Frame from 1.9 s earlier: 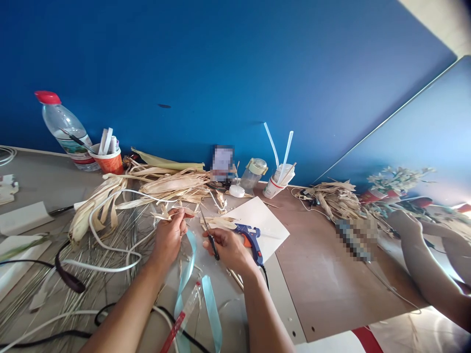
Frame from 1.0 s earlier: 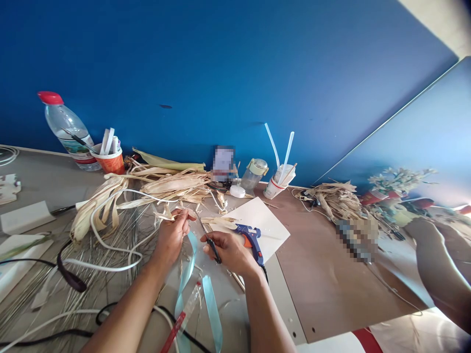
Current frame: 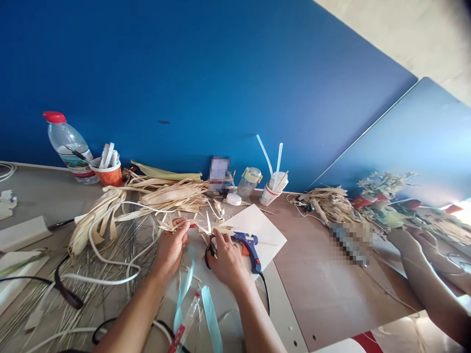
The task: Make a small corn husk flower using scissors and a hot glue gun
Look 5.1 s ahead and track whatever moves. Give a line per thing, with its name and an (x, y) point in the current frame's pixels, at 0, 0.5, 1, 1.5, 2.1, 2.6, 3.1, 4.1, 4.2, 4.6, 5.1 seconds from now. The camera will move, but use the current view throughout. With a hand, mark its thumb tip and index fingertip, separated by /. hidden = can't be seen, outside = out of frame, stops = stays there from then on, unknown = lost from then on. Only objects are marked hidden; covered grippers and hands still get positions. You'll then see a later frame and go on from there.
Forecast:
black-handled scissors: (210, 242) (212, 255) (212, 255) (212, 255) (212, 255) (212, 255) (212, 255) (212, 255) (212, 240) (207, 247) (239, 221)
small corn husk flower: (171, 225) (184, 230) (200, 228) (212, 234) (215, 235) (215, 234) (214, 233) (192, 216) stops
left hand: (193, 221)/(188, 221) (204, 227)/(204, 231) (204, 235)/(207, 233) (210, 239)/(211, 237) (213, 240)/(213, 244) (213, 240)/(213, 243) (211, 237)/(209, 243) (193, 224)/(191, 226) stops
right hand: (210, 255)/(213, 230) (211, 232)/(209, 226) (230, 227)/(228, 222) (225, 236)/(224, 221) (222, 236)/(228, 215) (224, 236)/(229, 215) (225, 234)/(229, 215) (214, 240)/(207, 239) (208, 246)/(203, 239) (203, 257)/(209, 235) (234, 226)/(232, 216)

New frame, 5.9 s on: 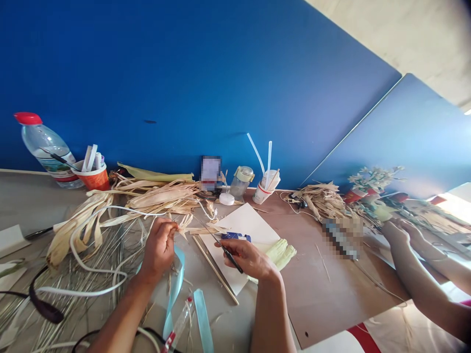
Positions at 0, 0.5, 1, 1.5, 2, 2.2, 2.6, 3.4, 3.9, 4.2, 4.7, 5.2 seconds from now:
black-handled scissors: (227, 252) (228, 256) (228, 258) (227, 258) (227, 257) (227, 258) (228, 258) (222, 250) (221, 248) (207, 246) (209, 243) (229, 263)
right hand: (224, 259)/(213, 248) (224, 266)/(213, 254) (223, 266)/(214, 254) (223, 270)/(214, 257) (223, 267)/(214, 257) (222, 264)/(214, 257) (222, 262)/(215, 257) (221, 257)/(214, 250) (220, 254)/(212, 248) (210, 253)/(204, 243) (207, 246)/(203, 239) (233, 272)/(218, 262)

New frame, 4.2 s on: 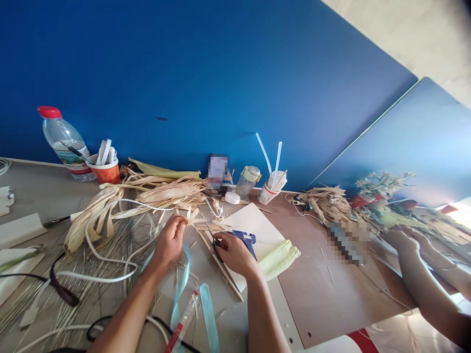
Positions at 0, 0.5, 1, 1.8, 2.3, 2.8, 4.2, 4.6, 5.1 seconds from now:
black-handled scissors: (214, 242) (217, 239) (238, 259) (233, 263) (232, 263) (232, 263) (231, 265) (213, 239) (204, 245)
small corn husk flower: (191, 216) (190, 215) (193, 222) (196, 229) (197, 231) (197, 232) (192, 223) (186, 215) (181, 211)
left hand: (184, 222)/(187, 223) (185, 222)/(187, 225) (186, 222)/(188, 229) (188, 229)/(189, 236) (189, 231)/(190, 239) (189, 231)/(190, 239) (184, 224)/(186, 229) (184, 219)/(183, 221) (184, 216)/(182, 224)
right hand: (216, 249)/(211, 239) (214, 242)/(209, 235) (241, 268)/(225, 258) (234, 273)/(223, 268) (235, 272)/(222, 267) (234, 271)/(220, 267) (233, 273)/(221, 270) (217, 251)/(213, 237) (208, 253)/(210, 247)

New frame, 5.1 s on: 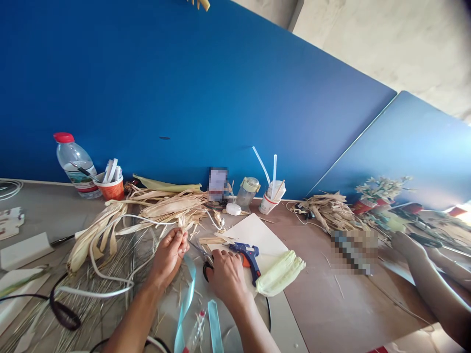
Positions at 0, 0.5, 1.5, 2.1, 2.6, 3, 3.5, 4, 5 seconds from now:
small corn husk flower: (184, 225) (184, 223) (210, 240) (211, 240) (211, 240) (212, 239) (211, 243) (206, 237) (204, 235)
left hand: (186, 230)/(184, 238) (186, 231)/(187, 233) (209, 248)/(207, 249) (210, 248)/(206, 250) (210, 249)/(208, 248) (210, 246)/(211, 245) (211, 248)/(211, 250) (204, 243)/(203, 245) (202, 242)/(202, 243)
right hand: (211, 267)/(213, 261) (210, 270)/(206, 261) (217, 239)/(214, 247) (215, 241)/(213, 250) (216, 240)/(213, 250) (219, 240)/(221, 249) (220, 243)/(220, 244) (246, 230)/(245, 233) (252, 263)/(254, 265)

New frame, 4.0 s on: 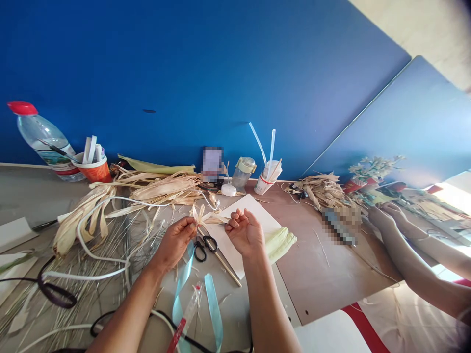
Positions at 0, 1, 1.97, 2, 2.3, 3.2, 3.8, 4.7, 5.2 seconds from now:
small corn husk flower: (200, 218) (198, 215) (193, 215) (192, 214) (191, 214) (195, 214) (201, 217) stops
blue hot glue gun: (243, 234) (239, 234) (267, 206) (268, 205) (249, 209) (237, 213) (226, 218) stops
right hand: (241, 210)/(240, 212) (247, 241)/(249, 242) (277, 207)/(259, 204) (279, 204)/(258, 201) (249, 218)/(237, 211) (227, 220)/(224, 214) (221, 226)/(217, 209) (221, 227)/(216, 215) (219, 228)/(214, 215)

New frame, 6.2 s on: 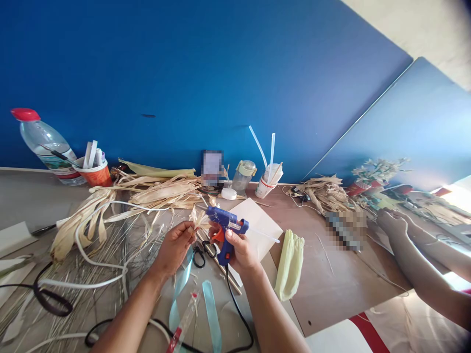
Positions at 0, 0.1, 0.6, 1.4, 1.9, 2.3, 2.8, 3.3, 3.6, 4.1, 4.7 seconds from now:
small corn husk flower: (198, 220) (197, 221) (195, 220) (196, 221) (195, 217) (192, 216) (192, 216) (191, 215) stops
blue hot glue gun: (226, 226) (221, 228) (218, 229) (217, 229) (235, 224) (229, 232) (227, 232) (223, 233) (223, 233) stops
left hand: (197, 227)/(196, 228) (198, 227)/(198, 228) (196, 226)/(198, 228) (197, 227)/(196, 226) (192, 225)/(194, 226) (190, 225)/(189, 224) (190, 225)/(190, 226) (189, 224)/(188, 223) stops
right hand: (226, 232)/(214, 225) (220, 234)/(210, 227) (215, 235)/(206, 227) (213, 237)/(204, 232) (234, 232)/(223, 228) (227, 240)/(221, 243) (223, 239)/(222, 246) (219, 239)/(219, 251) (218, 239)/(214, 244) (215, 239)/(212, 246) (214, 237)/(213, 244)

